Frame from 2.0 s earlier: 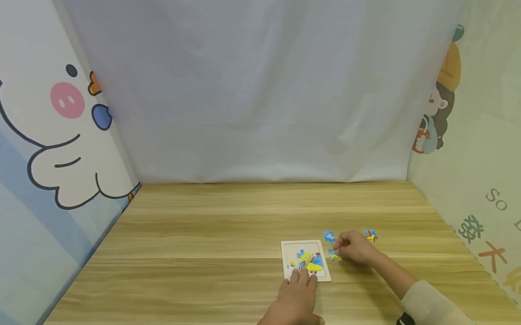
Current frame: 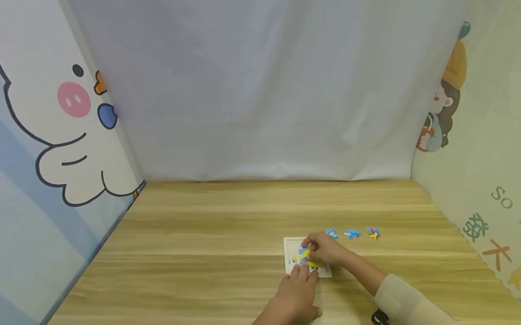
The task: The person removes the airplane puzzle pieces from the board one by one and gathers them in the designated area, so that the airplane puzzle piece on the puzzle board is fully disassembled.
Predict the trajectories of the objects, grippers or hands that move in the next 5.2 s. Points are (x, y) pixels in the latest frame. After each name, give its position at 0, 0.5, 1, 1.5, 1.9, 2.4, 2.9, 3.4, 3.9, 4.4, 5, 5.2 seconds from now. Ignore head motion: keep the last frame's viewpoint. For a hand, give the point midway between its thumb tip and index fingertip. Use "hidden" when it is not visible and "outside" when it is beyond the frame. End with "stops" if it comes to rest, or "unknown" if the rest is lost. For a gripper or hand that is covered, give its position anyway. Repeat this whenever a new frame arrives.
yellow and blue airplane body puzzle piece: (305, 254) (306, 253) (309, 248) (315, 248) (327, 248) (341, 246) (355, 249) (360, 250) stops
left hand: (313, 284) (313, 284) (313, 285) (313, 286) (316, 287) (323, 289) stops
right hand: (300, 247) (299, 245) (303, 238) (310, 238) (320, 238) (334, 235) (346, 238) (351, 241) (351, 240) (351, 238) (336, 240) (331, 241)

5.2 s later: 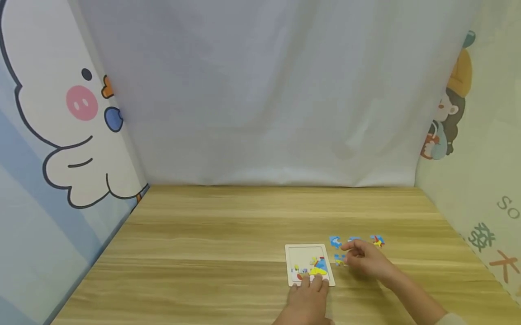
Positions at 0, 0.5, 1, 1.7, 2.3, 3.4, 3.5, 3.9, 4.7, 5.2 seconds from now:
blue puzzle piece with yellow tab and red spot: (319, 263) (319, 263) (320, 263) (319, 263) (320, 259) (351, 255) (355, 255) (374, 252) (386, 259) (386, 259)
left hand: (324, 294) (325, 295) (325, 294) (324, 294) (324, 295) (321, 293) (318, 293) (312, 297) stops
right hand: (335, 247) (320, 252) (316, 256) (318, 254) (319, 250) (346, 247) (350, 248) (367, 246) (380, 251) (379, 250)

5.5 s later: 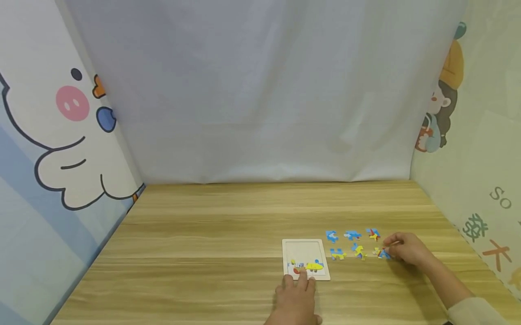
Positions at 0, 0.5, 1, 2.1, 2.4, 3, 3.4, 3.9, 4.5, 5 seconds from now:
white corner puzzle piece with red airplane nose: (294, 267) (294, 267) (294, 267) (294, 267) (294, 267) (294, 267) (294, 267) (294, 267) (299, 251) (322, 250)
right hand: (376, 243) (368, 239) (349, 238) (300, 238) (291, 246) (290, 256) (290, 256) (288, 257) (294, 242) (314, 239)

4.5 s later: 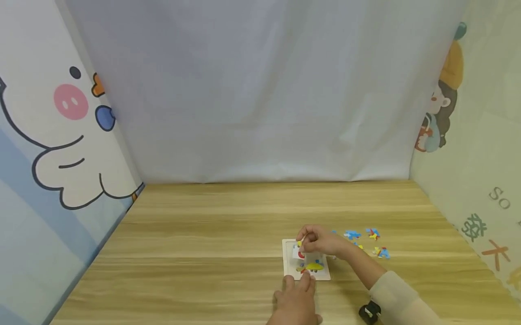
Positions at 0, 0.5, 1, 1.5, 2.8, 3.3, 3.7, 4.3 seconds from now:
white corner puzzle piece with red airplane nose: (299, 250) (322, 249) (337, 262) (346, 271) stops
left hand: (311, 292) (311, 291) (311, 291) (312, 290) (316, 289) (325, 291) stops
right hand: (294, 241) (313, 238) (329, 249) (336, 258) (331, 248) (312, 242) (300, 246) (297, 258)

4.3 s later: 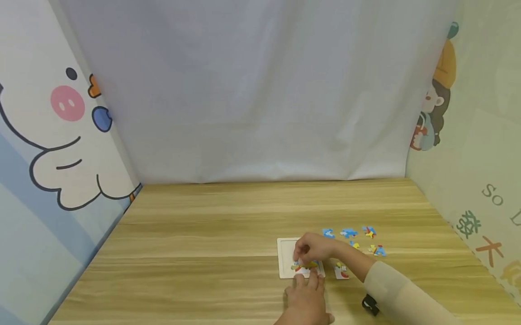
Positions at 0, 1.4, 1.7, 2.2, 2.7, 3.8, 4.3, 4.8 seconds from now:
white edge puzzle piece with red and yellow stripe: (299, 267) (297, 258) (298, 257) (318, 255) (342, 255) (365, 270) stops
left hand: (322, 291) (322, 290) (323, 290) (322, 289) (320, 288) (303, 270) (288, 255) (286, 253)
right hand: (294, 257) (293, 248) (295, 248) (314, 244) (336, 245) (356, 259) (355, 258) (351, 254)

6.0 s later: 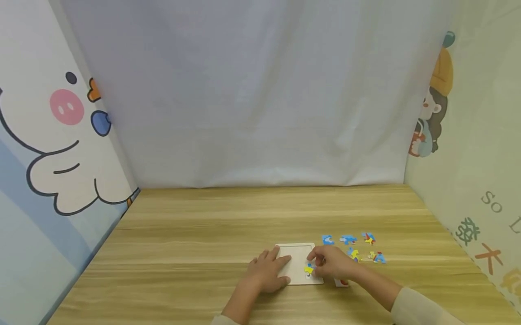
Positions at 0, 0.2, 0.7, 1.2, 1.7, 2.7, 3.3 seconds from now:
corner puzzle piece with yellow airplane wing: (310, 271) (311, 271) (310, 270) (314, 263) (319, 261) (360, 267) (380, 277)
right hand: (304, 261) (304, 264) (305, 261) (306, 253) (312, 251) (351, 257) (373, 267)

